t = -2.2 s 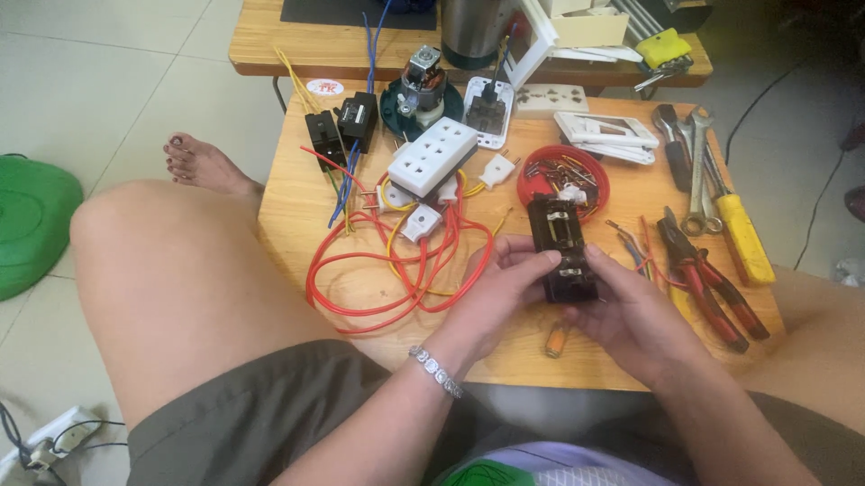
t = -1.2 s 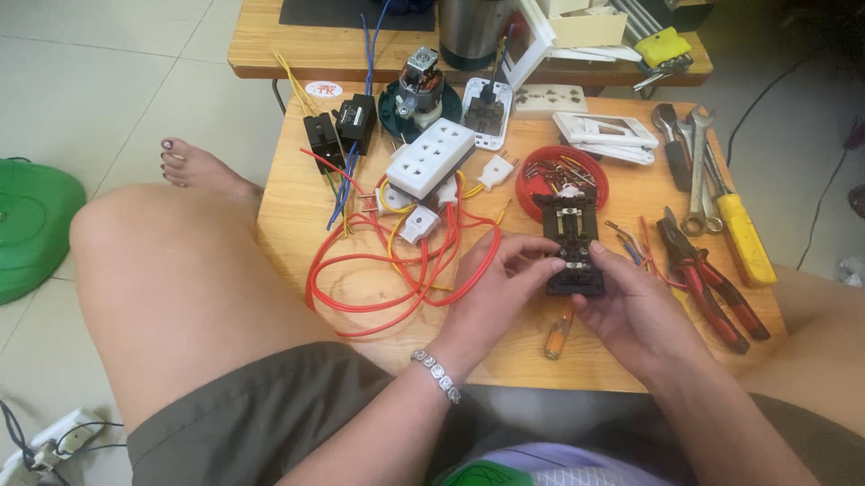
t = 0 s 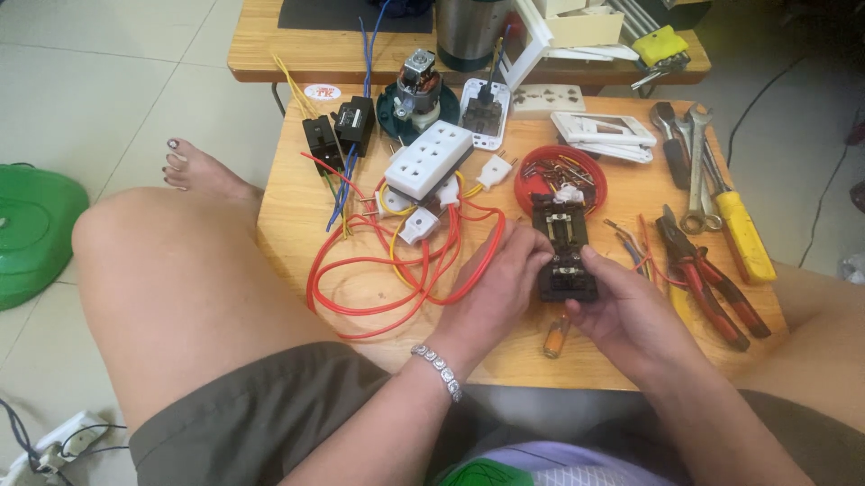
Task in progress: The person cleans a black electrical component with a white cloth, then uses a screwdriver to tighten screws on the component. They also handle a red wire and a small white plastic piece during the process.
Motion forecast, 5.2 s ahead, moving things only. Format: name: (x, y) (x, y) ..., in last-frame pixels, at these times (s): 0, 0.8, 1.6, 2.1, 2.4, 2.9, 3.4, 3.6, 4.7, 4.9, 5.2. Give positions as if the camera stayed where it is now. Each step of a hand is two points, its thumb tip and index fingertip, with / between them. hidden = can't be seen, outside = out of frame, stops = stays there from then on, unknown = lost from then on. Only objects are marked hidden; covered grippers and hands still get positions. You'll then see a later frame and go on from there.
black electrical socket component: (565, 251) (561, 253) (561, 250) (548, 237) (513, 211) stops
small orange screwdriver: (557, 333) (557, 333) (557, 333) (557, 333) (557, 333) (562, 270) (559, 274) stops
left hand: (546, 259)/(546, 254) (538, 260)/(537, 262) (546, 262)/(520, 240) (546, 266)/(540, 255) (511, 236)/(504, 229) (506, 239)/(507, 245) (508, 240)/(508, 244) (509, 241)/(510, 242) (509, 245)/(508, 250) stops
right hand: (587, 249)/(577, 260) (578, 250)/(574, 259) (581, 252)/(574, 260) (575, 246)/(572, 244) (580, 279)/(602, 284) (574, 296)/(564, 275) (571, 293)/(563, 280) (573, 293)/(561, 279) (571, 286)/(564, 301) (560, 293)/(562, 287) (575, 279)/(563, 296)

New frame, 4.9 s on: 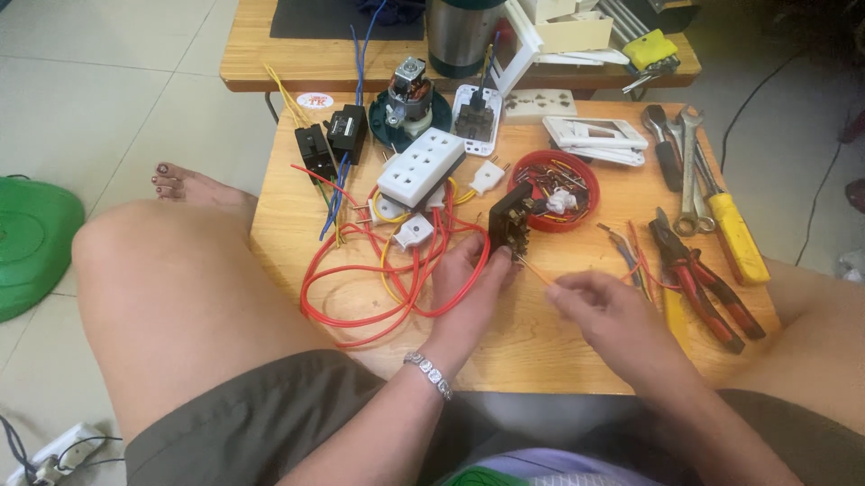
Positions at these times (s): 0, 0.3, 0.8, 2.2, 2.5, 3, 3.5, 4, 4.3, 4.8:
black electrical socket component: (510, 220) (508, 220) (509, 219) (509, 220) (511, 225) (516, 226) (500, 219) (506, 228) (511, 230) (522, 232)
small orange screwdriver: (543, 279) (546, 280) (546, 280) (543, 279) (550, 282) (558, 286) (543, 275) (547, 325) stops
left hand: (503, 251)/(502, 257) (504, 250)/(506, 256) (505, 250)/(507, 254) (503, 253)/(504, 256) (504, 259)/(507, 253) (507, 260)/(509, 259) (501, 246)/(498, 243) (528, 259)/(511, 245) (523, 250)/(516, 250) (499, 229)/(501, 263)
right hand: (554, 297)/(557, 290) (569, 283)/(558, 299) (570, 284)/(560, 301) (564, 284)/(546, 291) (555, 297)/(544, 283) (561, 285)/(539, 286) (544, 293)/(539, 272) (574, 317)/(598, 271) (577, 298)/(582, 266) (531, 279)/(519, 247)

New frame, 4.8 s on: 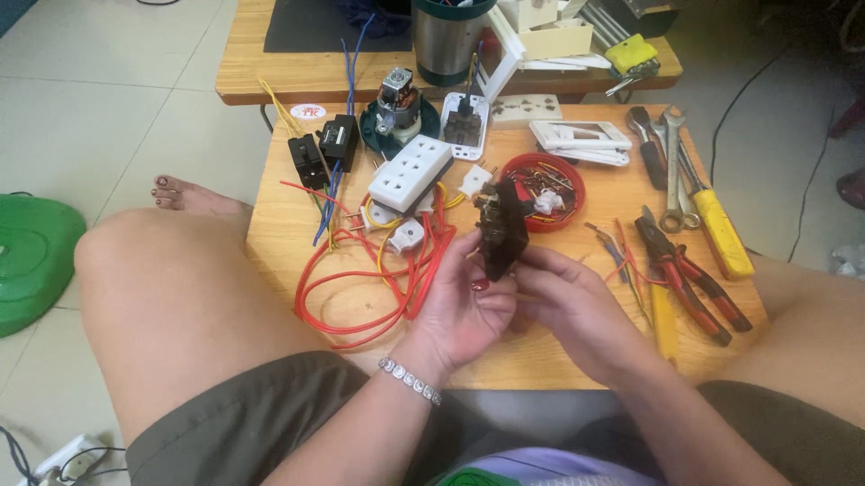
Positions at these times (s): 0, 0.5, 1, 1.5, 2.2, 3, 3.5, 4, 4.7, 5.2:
black electrical socket component: (501, 228) (511, 239) (498, 223) (516, 261) (511, 243) (507, 247) (513, 247) (514, 251) (515, 243) (519, 242)
short yellow wire: hidden hidden hidden (513, 309) (513, 291) (510, 302) (512, 302) (508, 309) (494, 319) hidden
left hand: (479, 226)/(481, 258) (480, 244)/(515, 254) (478, 217)/(509, 233) (508, 253)/(506, 267) (508, 247)/(507, 232) (500, 254)/(500, 231) (516, 263)/(509, 230) (515, 251)/(512, 238) (504, 251)/(501, 252) (504, 249)/(506, 247)
right hand: (511, 273)/(500, 243) (529, 252)/(520, 258) (554, 241)/(540, 240) (548, 249)/(540, 248) (548, 238)/(539, 242) (525, 262)/(525, 264) (527, 266)/(524, 265) (523, 264)/(523, 261) (496, 272)/(506, 270) (495, 279)/(503, 266)

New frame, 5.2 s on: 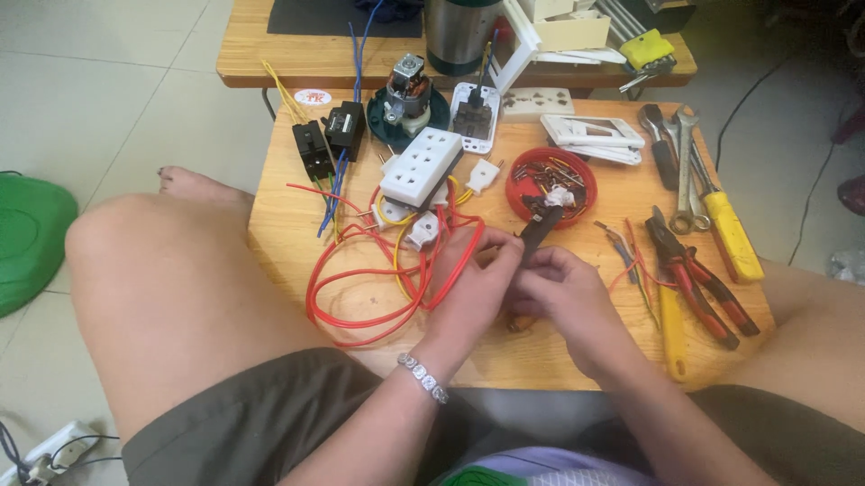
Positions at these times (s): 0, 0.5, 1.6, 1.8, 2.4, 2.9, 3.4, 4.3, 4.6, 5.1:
black electrical socket component: (532, 242) (541, 245) (528, 260) (530, 258) (540, 245) (560, 232) (541, 225) (530, 226) stops
short yellow wire: hidden hidden (512, 328) (513, 324) hidden hidden hidden (530, 213) stops
left hand: (519, 248)/(519, 246) (520, 251)/(520, 247) (524, 269)/(523, 266) (523, 263)/(516, 262) (536, 266)/(526, 265) (535, 251)/(510, 235) (533, 227)/(500, 227) (533, 238)/(508, 199) (547, 245)/(511, 194) (528, 253)/(506, 198)
right hand: (506, 278)/(515, 265) (510, 269)/(521, 270) (540, 282)/(536, 266) (537, 278)/(538, 269) (535, 269)/(540, 271) (560, 245)/(560, 248) (523, 256)/(532, 257) (538, 275)/(543, 258) (556, 267)/(557, 259) (564, 261)/(556, 257)

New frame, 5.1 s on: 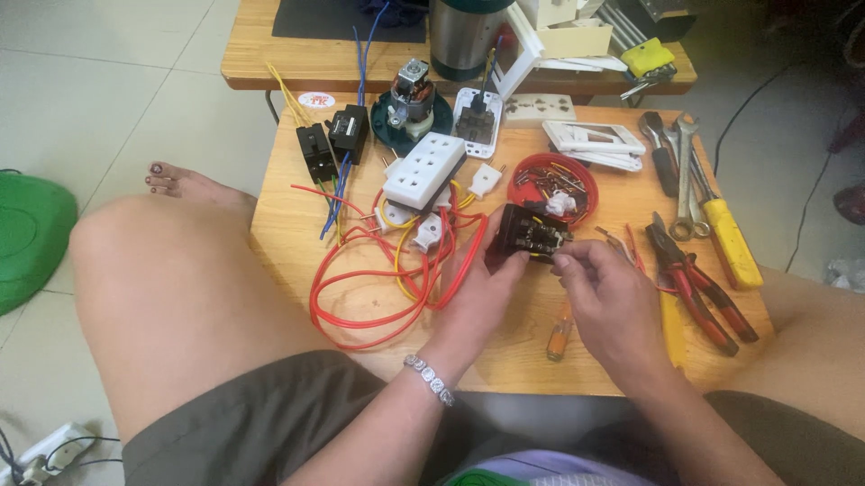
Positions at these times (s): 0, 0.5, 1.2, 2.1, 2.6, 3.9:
black electrical socket component: (532, 235) (532, 242) (535, 246) (527, 237) (534, 247) (555, 265)
left hand: (532, 258)/(510, 203) (532, 264)/(518, 212) (534, 265)/(522, 216) (534, 264)/(516, 218) (529, 256)/(516, 212) (544, 263)/(535, 247)
right hand: (568, 266)/(560, 261) (562, 257)/(556, 255) (558, 255)/(559, 249) (541, 264)/(543, 267) (580, 247)/(586, 234) (576, 248)/(567, 263)

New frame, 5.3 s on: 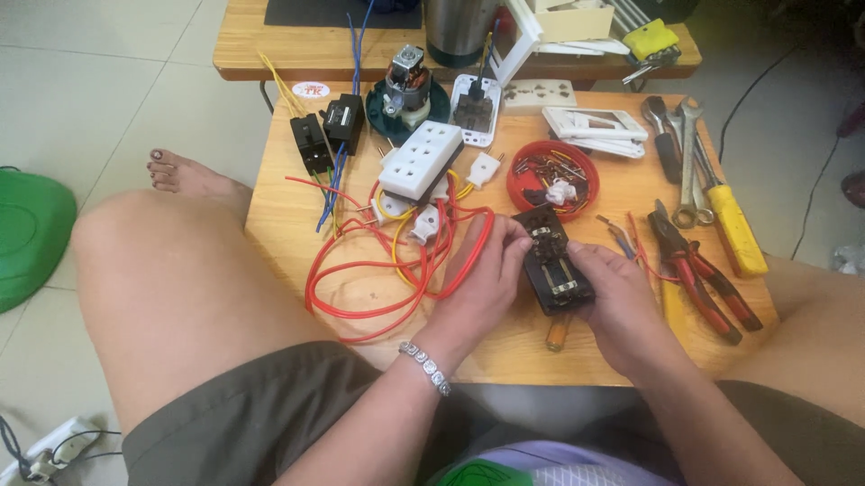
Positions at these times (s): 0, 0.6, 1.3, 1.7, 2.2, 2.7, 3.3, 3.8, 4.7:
black electrical socket component: (553, 259) (543, 264) (550, 260) (551, 263) (551, 261) (545, 258) (535, 245) (508, 224) (509, 222)
small orange screwdriver: (558, 331) (558, 331) (558, 331) (558, 331) (558, 331) (558, 331) (558, 331) (558, 331) (552, 270)
left hand: (528, 243)/(525, 241) (519, 243)/(516, 248) (531, 245)/(524, 235) (538, 247)/(526, 244) (532, 245)/(526, 242) (532, 247)/(524, 246) (524, 234)/(522, 221) (519, 234)/(499, 213) (499, 241)/(502, 224)
right hand: (574, 244)/(562, 255) (562, 248)/(550, 258) (580, 245)/(566, 249) (582, 250)/(566, 256) (576, 248)/(565, 253) (571, 239)/(563, 243) (564, 227)/(555, 231) (564, 290)/(600, 308) (569, 292)/(561, 279)

